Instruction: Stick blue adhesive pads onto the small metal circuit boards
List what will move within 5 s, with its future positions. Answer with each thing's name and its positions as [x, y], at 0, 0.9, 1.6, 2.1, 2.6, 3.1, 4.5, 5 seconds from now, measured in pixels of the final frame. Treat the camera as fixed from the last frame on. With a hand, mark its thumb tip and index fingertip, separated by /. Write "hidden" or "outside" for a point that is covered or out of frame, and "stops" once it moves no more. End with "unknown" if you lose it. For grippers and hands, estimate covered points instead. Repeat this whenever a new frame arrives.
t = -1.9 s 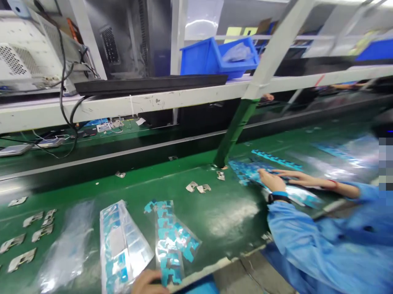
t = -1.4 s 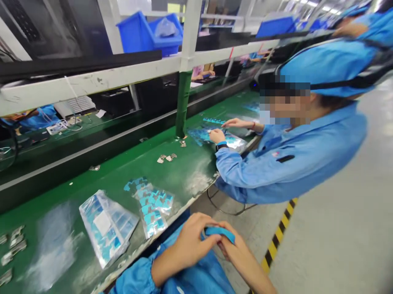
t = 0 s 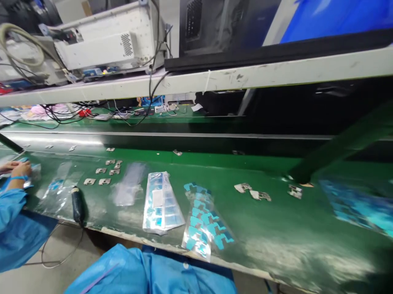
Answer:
small metal circuit board: [177, 153] [177, 153] [177, 153] [177, 153] [199, 148] [196, 171] stops
blue adhesive pad: hidden hidden hidden [239, 173] [220, 179] [207, 166] [197, 164] [198, 165]
long clear sheet of blue pads: [200, 222] [200, 222] [205, 217] [201, 212] [205, 206] stops

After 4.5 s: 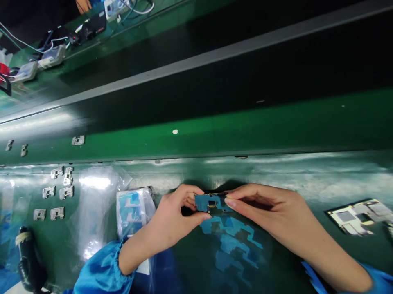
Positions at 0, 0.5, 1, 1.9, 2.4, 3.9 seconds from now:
small metal circuit board: [212, 205] [211, 206] [210, 205] [209, 206] [207, 202] [223, 103]
small metal circuit board: [359, 216] [359, 216] [359, 216] [359, 216] [359, 216] [184, 168]
blue adhesive pad: [212, 203] [210, 203] [210, 204] [208, 205] [206, 200] [223, 103]
left hand: [208, 217]/[203, 197] [209, 217]/[203, 196] [209, 216]/[203, 196] [198, 201]/[202, 196] [199, 200]/[201, 195] [207, 210]/[192, 190]
right hand: [226, 201]/[227, 203] [227, 200]/[226, 203] [227, 199]/[225, 202] [227, 199]/[225, 203] [226, 196]/[236, 195] [252, 270]/[246, 240]

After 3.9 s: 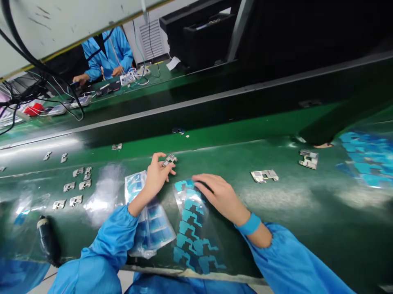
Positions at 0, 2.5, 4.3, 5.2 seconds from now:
small metal circuit board: [169, 160] [178, 163] [183, 174] [200, 164]
blue adhesive pad: [184, 185] hidden [213, 162] [212, 160]
left hand: [176, 164]/[170, 160] [190, 180]/[175, 164] [192, 177]/[186, 169] [211, 167]/[205, 157]
right hand: [195, 186]/[191, 173] [211, 156]/[208, 162] [227, 163]/[217, 162] [223, 157]/[220, 158]

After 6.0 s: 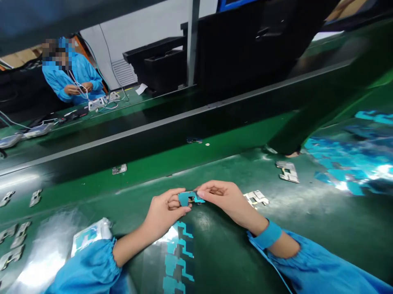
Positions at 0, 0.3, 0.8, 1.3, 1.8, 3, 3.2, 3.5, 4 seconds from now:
small metal circuit board: [190, 200] [188, 198] [189, 194] [191, 191] [194, 188] [199, 195] [202, 203] [127, 163] [138, 167]
small metal circuit board: [256, 198] [256, 198] [256, 198] [256, 198] [256, 198] [256, 198] [256, 198] [256, 198] [249, 224]
blue adhesive pad: [190, 198] [188, 195] [189, 191] [192, 189] [195, 187] [199, 193] [203, 201] [127, 163] [138, 167]
left hand: [191, 210]/[186, 192] [191, 212]/[187, 192] [191, 212]/[187, 193] [192, 211]/[187, 192] [185, 199]/[188, 191] [187, 195]/[186, 197] [191, 192]/[182, 197] [129, 156]/[127, 162] outside/[170, 271]
right hand: [197, 193]/[197, 194] [198, 193]/[198, 195] [197, 191]/[197, 196] [198, 190]/[198, 197] [199, 190]/[198, 197] [200, 188]/[197, 188] [205, 189]/[199, 189] [246, 205]/[241, 189] [240, 237]/[242, 222]

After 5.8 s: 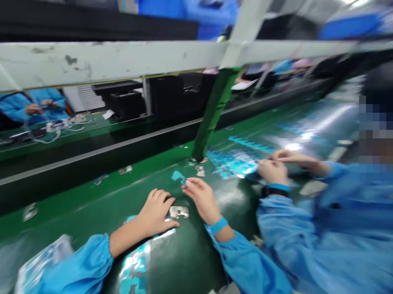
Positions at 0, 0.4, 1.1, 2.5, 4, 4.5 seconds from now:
small metal circuit board: [179, 212] [181, 212] [149, 188] [151, 194] stops
blue adhesive pad: [179, 177] [169, 174] [152, 183] [151, 192] stops
left hand: [177, 229]/[173, 206] [175, 216]/[179, 213] [149, 191]/[147, 184] [153, 202]/[149, 191] stops
right hand: [184, 182]/[185, 181] [178, 174]/[177, 176] [158, 181]/[159, 182] [155, 188]/[158, 191] stops

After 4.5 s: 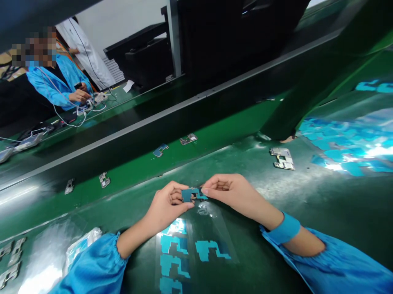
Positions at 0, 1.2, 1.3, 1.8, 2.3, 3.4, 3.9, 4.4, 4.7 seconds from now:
left hand: [195, 206]/[188, 192] [195, 206]/[189, 192] [195, 206]/[189, 192] [195, 206]/[189, 192] [195, 206]/[188, 191] [194, 206]/[188, 190] [193, 205]/[187, 190] [196, 206]/[187, 196] [191, 197]/[185, 193]

